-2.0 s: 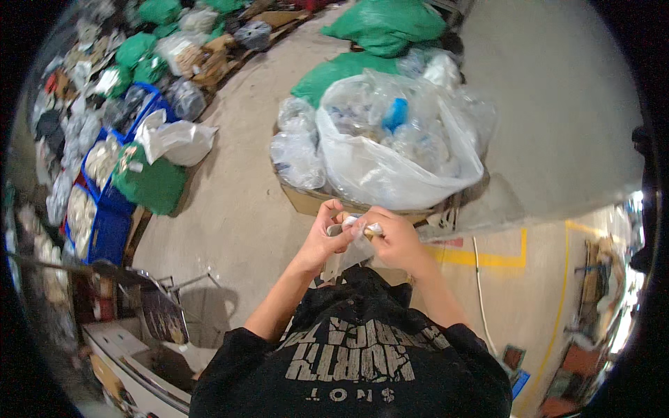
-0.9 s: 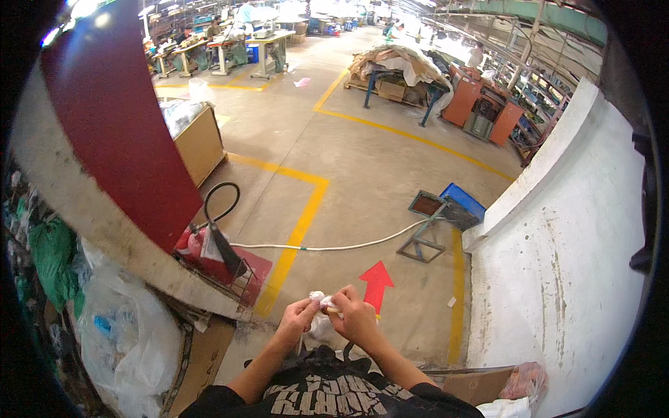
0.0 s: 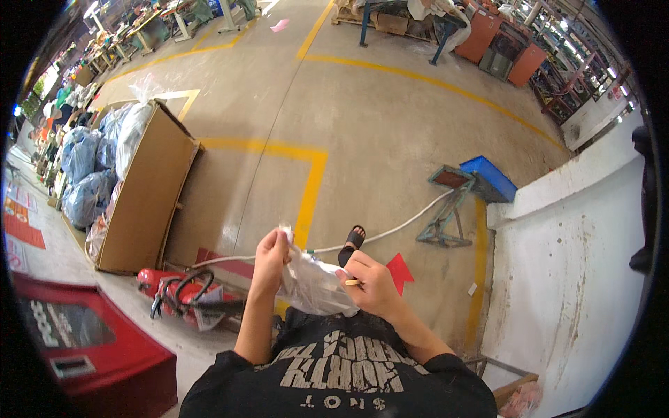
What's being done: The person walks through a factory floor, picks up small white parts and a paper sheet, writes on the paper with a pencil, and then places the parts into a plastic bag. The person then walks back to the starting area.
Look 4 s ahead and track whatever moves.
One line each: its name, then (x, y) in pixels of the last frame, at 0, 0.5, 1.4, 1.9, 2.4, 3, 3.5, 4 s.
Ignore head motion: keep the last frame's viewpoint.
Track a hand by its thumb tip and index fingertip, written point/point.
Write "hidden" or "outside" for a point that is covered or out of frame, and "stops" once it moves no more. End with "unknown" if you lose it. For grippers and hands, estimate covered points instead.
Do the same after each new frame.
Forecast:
clear plastic bag with blue print: (314, 282) (365, 97) (334, 12) outside outside outside outside outside
yellow pencil: (355, 282) (367, 104) (343, 12) outside outside outside outside outside
gray cardboard template piece: hidden (333, 123) hidden hidden outside hidden hidden outside
left hand: (285, 231)/(296, 235) (335, 96)/(339, 106) (335, 11)/(335, 13) outside outside outside outside outside
right hand: (340, 275)/(346, 275) (353, 99)/(351, 98) (335, 10)/(335, 15) outside outside outside outside outside

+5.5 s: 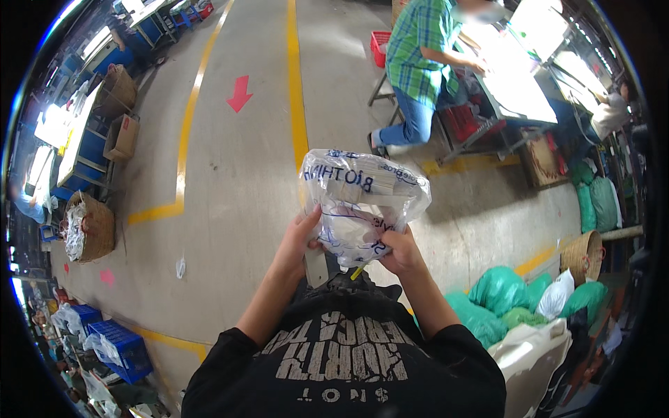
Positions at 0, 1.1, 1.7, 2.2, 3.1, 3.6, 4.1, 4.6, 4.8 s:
clear plastic bag with blue print: (362, 204) outside outside outside outside outside outside stops
yellow pencil: (361, 269) outside outside outside outside outside outside outside outside
gray cardboard template piece: (317, 268) outside outside outside outside outside outside outside outside
left hand: (312, 204)/(326, 214) outside outside outside outside outside outside outside outside
right hand: (381, 238)/(370, 203) outside outside outside outside outside outside outside outside

